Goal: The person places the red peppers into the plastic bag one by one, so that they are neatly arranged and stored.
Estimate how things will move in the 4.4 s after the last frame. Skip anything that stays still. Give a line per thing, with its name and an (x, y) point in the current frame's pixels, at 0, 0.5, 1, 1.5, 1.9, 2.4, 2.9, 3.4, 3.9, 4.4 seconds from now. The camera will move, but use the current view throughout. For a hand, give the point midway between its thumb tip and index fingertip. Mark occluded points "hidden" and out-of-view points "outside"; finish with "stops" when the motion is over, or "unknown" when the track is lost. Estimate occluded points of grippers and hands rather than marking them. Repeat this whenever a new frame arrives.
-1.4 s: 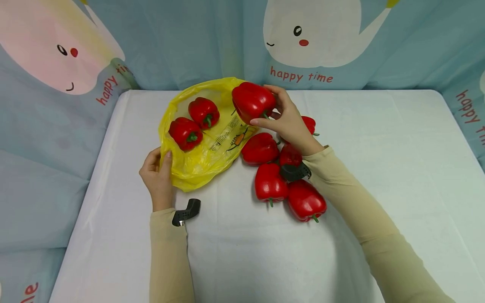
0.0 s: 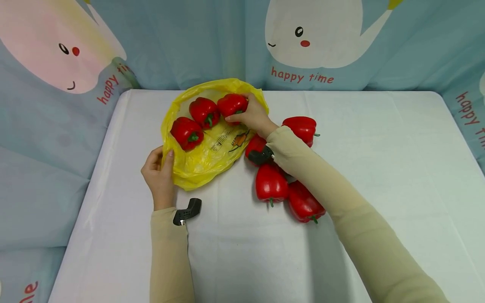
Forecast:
red bell pepper: (232, 105) (231, 104) (232, 106) (230, 107) (229, 106) (224, 100) stops
right hand: (229, 104) (227, 105) (231, 107) (236, 111) (234, 116) (225, 107) (226, 105) (252, 113) (280, 127) (308, 126)

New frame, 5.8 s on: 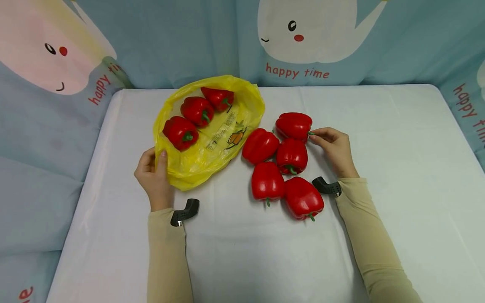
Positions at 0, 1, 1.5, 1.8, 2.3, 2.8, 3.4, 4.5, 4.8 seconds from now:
red bell pepper: (293, 126) (294, 124) (297, 123) (299, 122) (299, 121) (300, 122) (300, 121) (291, 114) (273, 114)
right hand: (307, 134) (308, 126) (306, 126) (310, 125) (307, 125) (310, 125) (310, 125) (309, 114) (300, 111)

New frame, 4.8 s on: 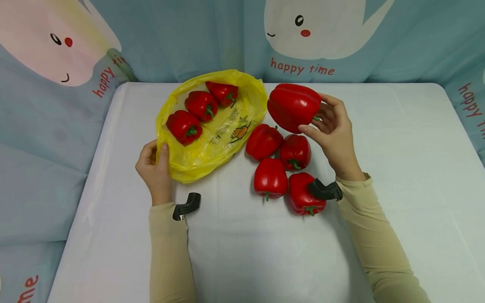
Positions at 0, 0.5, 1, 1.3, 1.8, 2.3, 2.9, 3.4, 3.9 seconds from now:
red bell pepper: (293, 107) (263, 112) (211, 139) (200, 144) (201, 139) (194, 151) (192, 155) stops
right hand: (306, 108) (277, 116) (224, 141) (211, 145) (208, 142) (198, 152) (194, 158) stops

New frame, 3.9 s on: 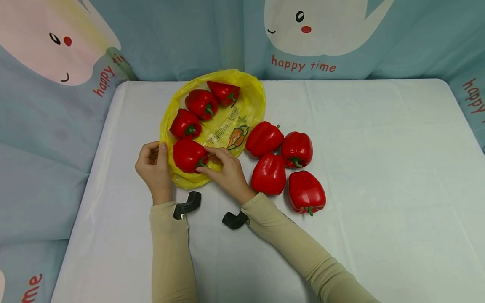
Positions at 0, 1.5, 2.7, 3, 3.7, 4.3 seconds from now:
red bell pepper: (306, 193) (306, 193) (318, 183) (323, 183) (327, 179) (330, 178)
right hand: (194, 159) (277, 184) (321, 197) (324, 193) (326, 187) (330, 186)

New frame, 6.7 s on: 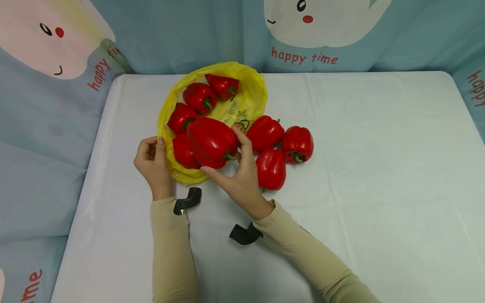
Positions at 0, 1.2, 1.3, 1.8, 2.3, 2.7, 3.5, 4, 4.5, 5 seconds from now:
red bell pepper: (211, 141) (219, 130) (219, 130) (216, 133) stops
right hand: (213, 146) (218, 131) (218, 132) (217, 133) (214, 134) (214, 135) (213, 139) (234, 140) (280, 137) (313, 140)

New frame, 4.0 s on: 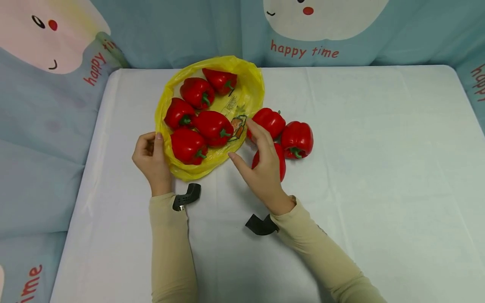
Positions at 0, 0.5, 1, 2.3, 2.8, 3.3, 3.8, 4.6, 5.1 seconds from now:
red bell pepper: (297, 140) (297, 140) (297, 140) (297, 139) (304, 136) stops
right hand: (232, 137) (279, 133) (313, 136) (301, 137) (313, 133) (305, 139) stops

